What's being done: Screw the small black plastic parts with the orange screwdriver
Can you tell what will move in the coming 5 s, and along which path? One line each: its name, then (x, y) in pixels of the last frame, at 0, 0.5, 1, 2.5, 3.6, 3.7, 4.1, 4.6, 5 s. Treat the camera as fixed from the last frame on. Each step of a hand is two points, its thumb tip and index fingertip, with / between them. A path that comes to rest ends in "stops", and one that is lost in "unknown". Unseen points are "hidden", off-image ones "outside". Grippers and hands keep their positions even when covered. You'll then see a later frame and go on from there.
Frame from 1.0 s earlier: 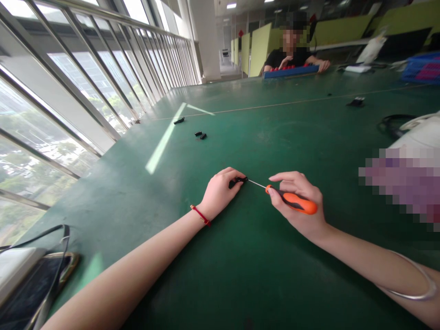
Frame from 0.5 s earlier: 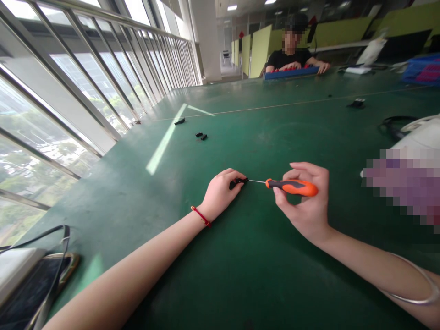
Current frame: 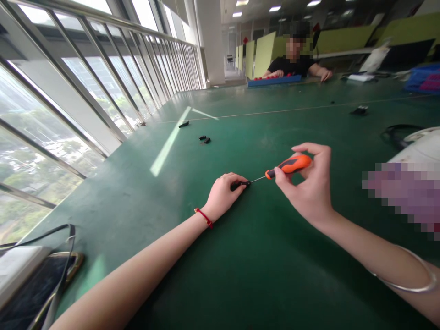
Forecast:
orange and black screwdriver: (285, 169) (258, 149) (260, 151) (260, 152) (262, 152) stops
right hand: (275, 173)/(292, 154) (255, 138)/(251, 139) (253, 141)/(256, 144) (255, 154)/(255, 143) (257, 145)/(256, 141) (255, 142)/(260, 148) (257, 143)/(259, 146) (259, 144)/(256, 146) (258, 147)/(258, 149)

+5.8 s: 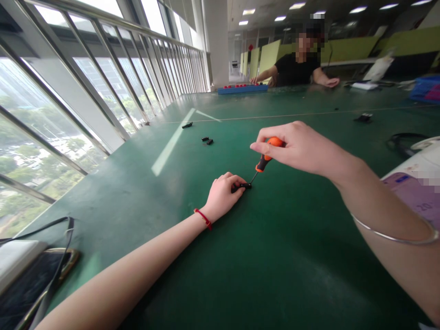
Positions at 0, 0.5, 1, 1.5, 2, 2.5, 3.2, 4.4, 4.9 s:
left hand: (242, 189)/(247, 186) (242, 189)/(247, 186) (255, 196)/(245, 198) (243, 190)/(246, 185) (244, 189)/(246, 187) stops
right hand: (257, 149)/(261, 152) (257, 156)/(258, 148) (262, 147)/(268, 150) (258, 149)/(266, 153) (263, 155)/(257, 144) (259, 149)/(261, 149) (260, 152)/(262, 153) (259, 152)/(260, 152) (260, 156)/(257, 145)

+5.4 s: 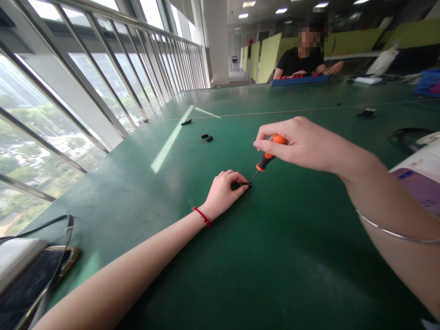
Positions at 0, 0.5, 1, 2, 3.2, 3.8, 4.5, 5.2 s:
orange and black screwdriver: (267, 157) (266, 155) (270, 161) (264, 155) (291, 183) (273, 201) (271, 201) (270, 204)
small black plastic part: (241, 185) (241, 185) (240, 185) (239, 185) (240, 185) (240, 185) (236, 182) (244, 202)
left hand: (246, 187)/(247, 186) (246, 187)/(247, 186) (245, 188)/(247, 186) (246, 189)/(248, 187) (246, 189)/(248, 187) (245, 187)/(248, 186) (244, 183)/(246, 179) (253, 205)/(256, 202)
right hand: (259, 147)/(262, 151) (260, 153)/(254, 142) (255, 155)/(263, 159) (259, 158)/(257, 149) (275, 183)/(278, 180) (267, 205)/(260, 198) (265, 206)/(259, 200) (259, 206)/(259, 204)

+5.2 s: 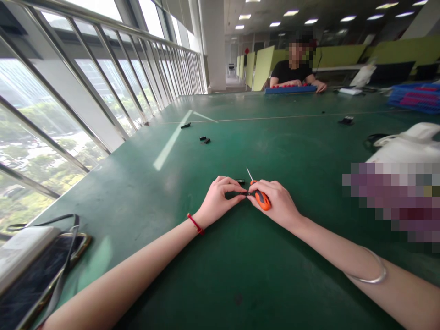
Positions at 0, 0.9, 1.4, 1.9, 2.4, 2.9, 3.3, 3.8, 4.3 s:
orange and black screwdriver: (259, 195) (259, 195) (266, 189) (265, 188) (265, 189) (264, 190) (263, 191) (263, 191) (268, 191)
small black plastic part: (237, 194) (238, 195) (237, 185) (198, 187) (137, 189) (136, 188) (136, 189) (135, 189) (210, 183)
left hand: (245, 197)/(247, 194) (243, 198)/(244, 197) (239, 190)/(239, 190) (200, 192)/(199, 191) (137, 191)/(132, 193) (134, 190)/(131, 190) (134, 190)/(131, 191) (135, 191)/(131, 191) (215, 185)/(214, 182)
right hand: (249, 198)/(250, 196) (249, 199)/(248, 196) (258, 191)/(253, 189) (257, 192)/(253, 191) (257, 193)/(253, 191) (256, 194)/(252, 193) (256, 195)/(252, 193) (256, 196)/(251, 194) (254, 192)/(251, 192)

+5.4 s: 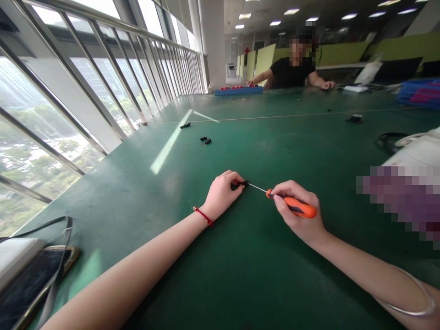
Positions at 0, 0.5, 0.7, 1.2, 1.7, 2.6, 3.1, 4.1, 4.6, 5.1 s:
right hand: (276, 196)/(275, 200) (272, 195)/(275, 196) (275, 196)/(282, 184) (274, 197)/(277, 189) (271, 199)/(277, 186) (274, 199)/(280, 183) (271, 199)/(273, 193) (271, 199)/(276, 184) stops

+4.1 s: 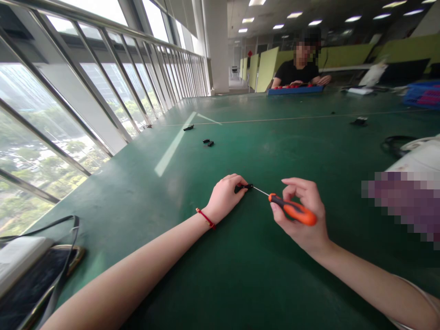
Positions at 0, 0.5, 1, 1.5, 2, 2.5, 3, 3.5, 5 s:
right hand: (273, 203)/(279, 188) (273, 203)/(280, 187) (274, 202)/(282, 185) (274, 202)/(280, 186) (273, 204)/(281, 185) (275, 202)/(276, 197) (276, 199)/(278, 196) (276, 202)/(278, 203) (274, 203)/(277, 194)

